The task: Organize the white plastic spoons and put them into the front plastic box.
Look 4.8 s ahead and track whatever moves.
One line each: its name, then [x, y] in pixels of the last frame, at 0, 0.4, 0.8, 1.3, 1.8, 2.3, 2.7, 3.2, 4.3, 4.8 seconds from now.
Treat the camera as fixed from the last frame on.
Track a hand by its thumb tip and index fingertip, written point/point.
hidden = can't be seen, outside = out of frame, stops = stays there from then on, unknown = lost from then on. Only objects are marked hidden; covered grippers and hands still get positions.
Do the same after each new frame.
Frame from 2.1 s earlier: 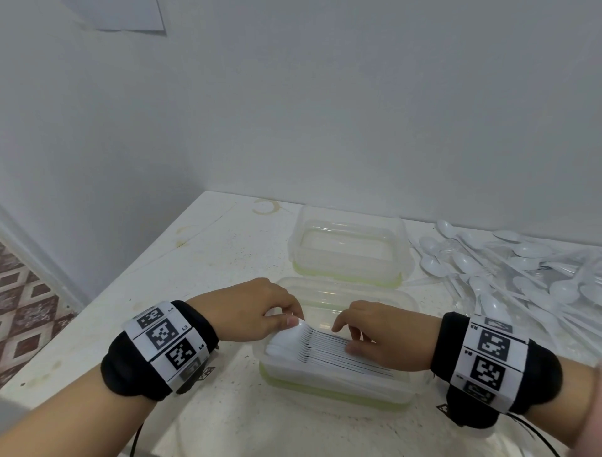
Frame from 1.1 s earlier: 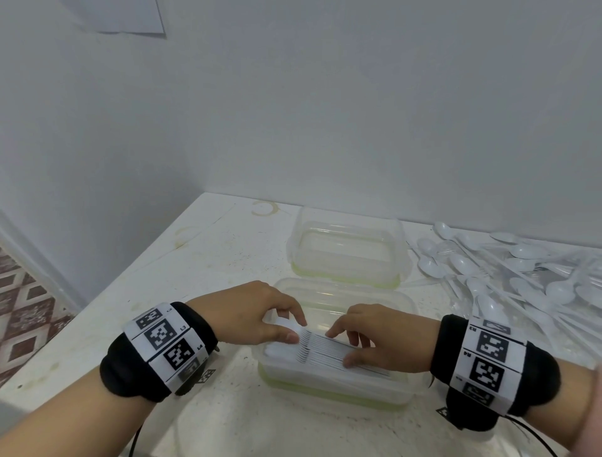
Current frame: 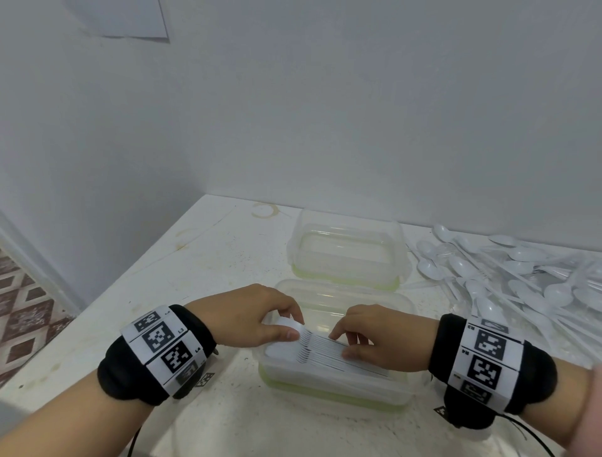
loose bunch of white plastic spoons: hidden hidden hidden hidden hidden hidden hidden outside [501, 396] [488, 362]
left hand: [303, 330]/[308, 321] [300, 335]/[309, 323] [300, 335]/[308, 321] [306, 340]/[308, 328] [305, 342]/[308, 328] [303, 340]/[310, 319] [297, 313]/[302, 293] [581, 380]/[518, 346] [498, 410]/[458, 339] [491, 381]/[457, 345]
right hand: [335, 347]/[323, 333] [335, 350]/[322, 330] [335, 350]/[322, 328] [336, 347]/[325, 332] [334, 346]/[323, 327] [333, 345]/[322, 324] [376, 296]/[361, 281] outside [551, 361]/[522, 324] [516, 341]/[495, 321]

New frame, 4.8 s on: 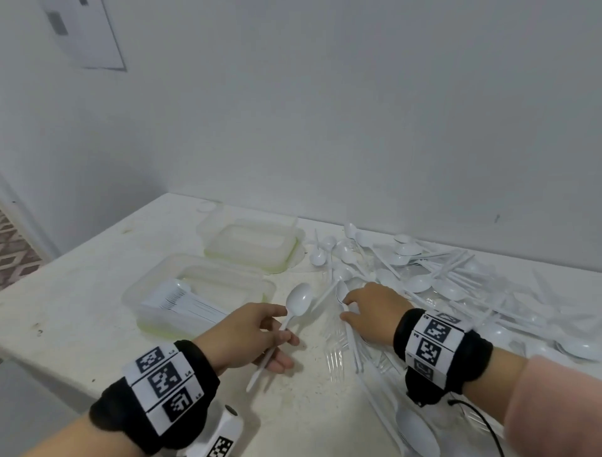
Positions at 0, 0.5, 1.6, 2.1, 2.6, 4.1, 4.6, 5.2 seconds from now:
loose bunch of white plastic spoons: [290, 316] [306, 279] [311, 276] [324, 269] [343, 272] [282, 236] [280, 220] [331, 242]
small bundle of nested white plastic spoons: hidden hidden hidden [372, 274] [412, 283] [311, 254] [358, 193] [465, 230]
left hand: [288, 330]/[287, 307] [299, 292]/[299, 277] [315, 291]/[310, 284] [327, 292]/[319, 275] [347, 291]/[340, 269] [286, 246]/[293, 243] [285, 230]/[295, 229] [335, 248]/[342, 251]
right hand: [340, 309]/[342, 297] [339, 310]/[340, 298] [337, 310]/[348, 292] [372, 284]/[372, 280] [410, 296]/[414, 290] [316, 265]/[314, 247] [357, 203]/[360, 196] [459, 241]/[467, 235]

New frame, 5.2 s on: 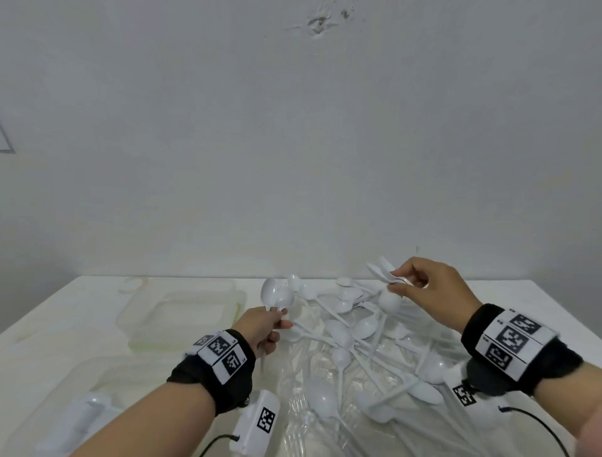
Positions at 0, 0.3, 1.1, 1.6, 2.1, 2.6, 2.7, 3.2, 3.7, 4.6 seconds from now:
loose bunch of white plastic spoons: [273, 307] [282, 308] [333, 275] [350, 276] [350, 258] [345, 273] [339, 281] [339, 288] [367, 290] [420, 332]
small bundle of nested white plastic spoons: [390, 275] [392, 280] [416, 275] [435, 290] [440, 290] [441, 301] [440, 304] [435, 305] [485, 320] [559, 368]
left hand: [278, 312]/[286, 313] [287, 312]/[294, 315] [343, 288]/[337, 292] [351, 300]/[340, 288] [350, 266]/[339, 274] [356, 290]/[339, 293] [346, 302]/[333, 298] [342, 312]/[326, 298] [380, 299]/[368, 310] [435, 360]/[415, 351]
right hand: [388, 286]/[393, 280] [381, 299]/[383, 283] [407, 297]/[409, 277] [425, 312]/[429, 293] [429, 311]/[433, 291] [431, 326]/[434, 303] [431, 329]/[433, 307] [425, 330]/[429, 308] [472, 344]/[477, 322] [539, 393]/[548, 368]

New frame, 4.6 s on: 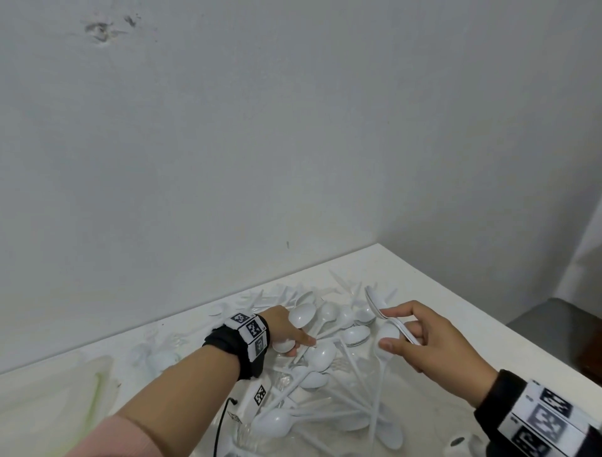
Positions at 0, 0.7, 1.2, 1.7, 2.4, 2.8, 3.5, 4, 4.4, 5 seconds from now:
loose bunch of white plastic spoons: [299, 322] [273, 307] [212, 388] [196, 402] [201, 378] [193, 370] [188, 369] [191, 366] [193, 368] [177, 369]
small bundle of nested white plastic spoons: [387, 314] [355, 283] [274, 298] [276, 319] [234, 327] [228, 328] [221, 337] [228, 336] [224, 336] [220, 353]
left hand: [317, 342]/[299, 341] [286, 328]/[278, 330] [245, 418]/[210, 439] [226, 425]/[212, 441] [237, 383]/[230, 398] [222, 360]/[226, 388] [214, 351]/[233, 369] [218, 356]/[233, 369] [221, 361]/[234, 367] [212, 359]/[222, 365]
right hand: [379, 340]/[380, 317] [349, 303]/[350, 282] [264, 310]/[269, 293] [259, 336]/[266, 313] [217, 365]/[229, 324] [224, 346]/[225, 324] [216, 352]/[218, 334] [229, 343]/[225, 336] [229, 343]/[226, 336] [225, 360]/[214, 351]

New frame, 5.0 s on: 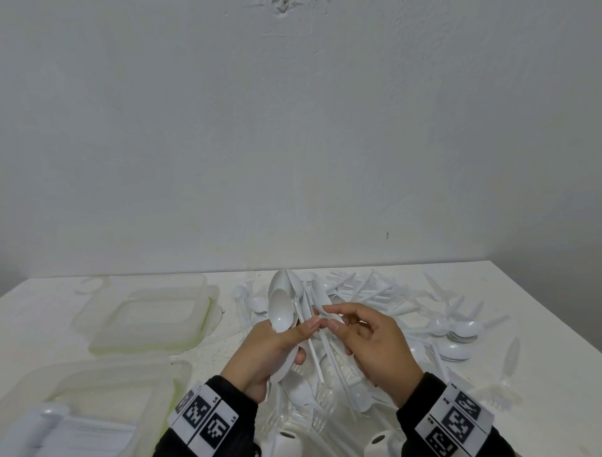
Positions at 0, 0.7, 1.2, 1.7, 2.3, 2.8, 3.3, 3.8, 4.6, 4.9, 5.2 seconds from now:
loose bunch of white plastic spoons: [288, 313] [285, 312] [295, 324] [276, 311] [283, 315] [270, 311] [274, 313] [290, 325] [271, 317] [269, 316] [266, 313]
small bundle of nested white plastic spoons: [326, 313] [321, 321] [330, 262] [335, 270] [323, 285] [327, 307] [323, 333] [333, 268] [320, 287] [317, 291] [311, 297]
left hand: [320, 316]/[323, 324] [317, 310]/[318, 325] [328, 327]/[327, 339] [305, 311]/[307, 320] [313, 314]/[324, 340] [300, 298]/[309, 320] [305, 309]/[313, 325] [325, 331]/[321, 338] [306, 315]/[312, 330] [303, 311]/[311, 324] [297, 304]/[308, 316]
right hand: [329, 321]/[323, 309] [326, 336]/[314, 315] [318, 285]/[324, 259] [326, 300]/[330, 267] [312, 315]/[320, 281] [332, 319]/[321, 302] [325, 347]/[307, 319] [315, 285]/[325, 265] [310, 320]/[314, 285] [308, 319]/[310, 288] [314, 312]/[306, 294]

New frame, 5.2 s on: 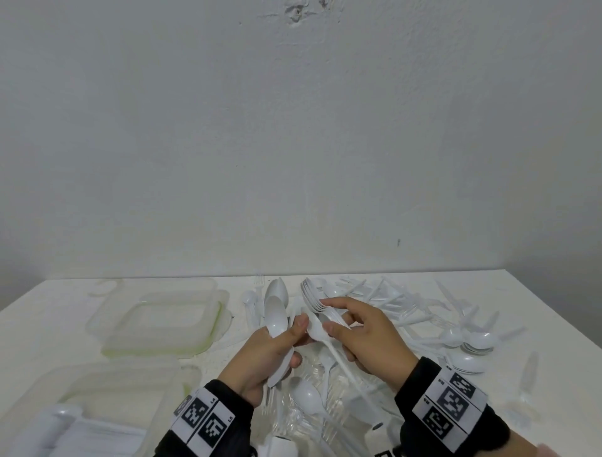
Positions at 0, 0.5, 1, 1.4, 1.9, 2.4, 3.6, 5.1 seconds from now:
loose bunch of white plastic spoons: [277, 320] [274, 315] [313, 349] [316, 354] [298, 355] [272, 342] [282, 328] [245, 319]
small bundle of nested white plastic spoons: [322, 305] [324, 332] [357, 327] [348, 310] [342, 304] [362, 303] [315, 335] [369, 288]
left hand: [307, 312]/[319, 325] [303, 302]/[307, 323] [342, 354]/[329, 351] [343, 361]/[340, 352] [309, 341]/[318, 378] [275, 342]/[284, 356] [295, 323]/[317, 330] [264, 317]/[275, 316]
right hand: [325, 320]/[317, 302] [323, 351]/[309, 323] [352, 346]/[352, 322] [332, 344]/[343, 302] [327, 334]/[339, 296] [345, 328]/[352, 288] [313, 353]/[306, 321] [364, 321]/[360, 285]

